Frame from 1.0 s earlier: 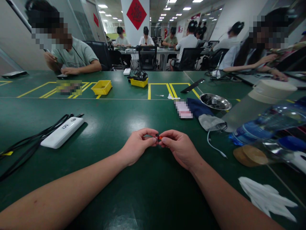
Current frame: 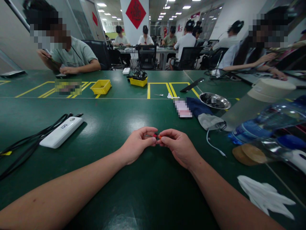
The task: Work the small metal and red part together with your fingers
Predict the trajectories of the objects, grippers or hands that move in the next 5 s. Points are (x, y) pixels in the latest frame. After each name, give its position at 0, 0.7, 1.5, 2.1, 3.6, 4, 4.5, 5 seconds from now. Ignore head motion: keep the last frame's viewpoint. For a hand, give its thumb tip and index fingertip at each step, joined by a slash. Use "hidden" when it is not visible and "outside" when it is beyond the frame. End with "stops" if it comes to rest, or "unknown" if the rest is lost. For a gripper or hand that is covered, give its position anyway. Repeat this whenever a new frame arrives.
left hand: (157, 139)/(158, 131) (156, 138)/(157, 132) (154, 136)/(157, 133) (154, 136)/(156, 131) (157, 141)/(158, 130) (155, 143)/(157, 139) (158, 143)/(160, 134) (156, 140)/(157, 131)

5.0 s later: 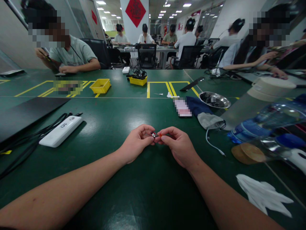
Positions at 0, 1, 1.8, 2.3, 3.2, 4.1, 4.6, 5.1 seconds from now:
small metal and red part: (156, 136) (156, 137) (157, 138) (157, 140) (158, 138) (158, 139) (129, 138) (103, 136)
left hand: (155, 139)/(156, 130) (156, 137)/(156, 133) (156, 137)/(160, 134) (156, 139)/(159, 129) (153, 133)/(157, 129) (157, 138)/(160, 128) (151, 132)/(154, 134) (148, 142)/(149, 143)
right hand: (162, 137)/(161, 134) (161, 138)/(160, 132) (158, 141)/(158, 136) (155, 145)/(152, 136) (158, 144)/(153, 133) (155, 145)/(153, 130) (158, 142)/(155, 130) (158, 141)/(155, 130)

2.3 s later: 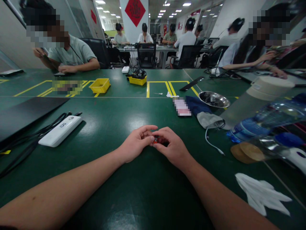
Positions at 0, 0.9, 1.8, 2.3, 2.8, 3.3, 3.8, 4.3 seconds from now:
small metal and red part: (156, 139) (157, 138) (157, 139) (128, 137) (102, 136) (79, 134) (75, 138) hidden
left hand: (155, 138)/(158, 129) (153, 133)/(157, 129) (156, 137)/(159, 128) (150, 131)/(154, 133) (148, 141)/(149, 143) (82, 139)/(86, 131) (39, 140)/(63, 136) (89, 117)/(101, 116)
right hand: (154, 144)/(151, 136) (158, 143)/(152, 132) (155, 144)/(152, 130) (157, 141)/(154, 130) (157, 140)/(155, 130) (157, 142)/(153, 132) stops

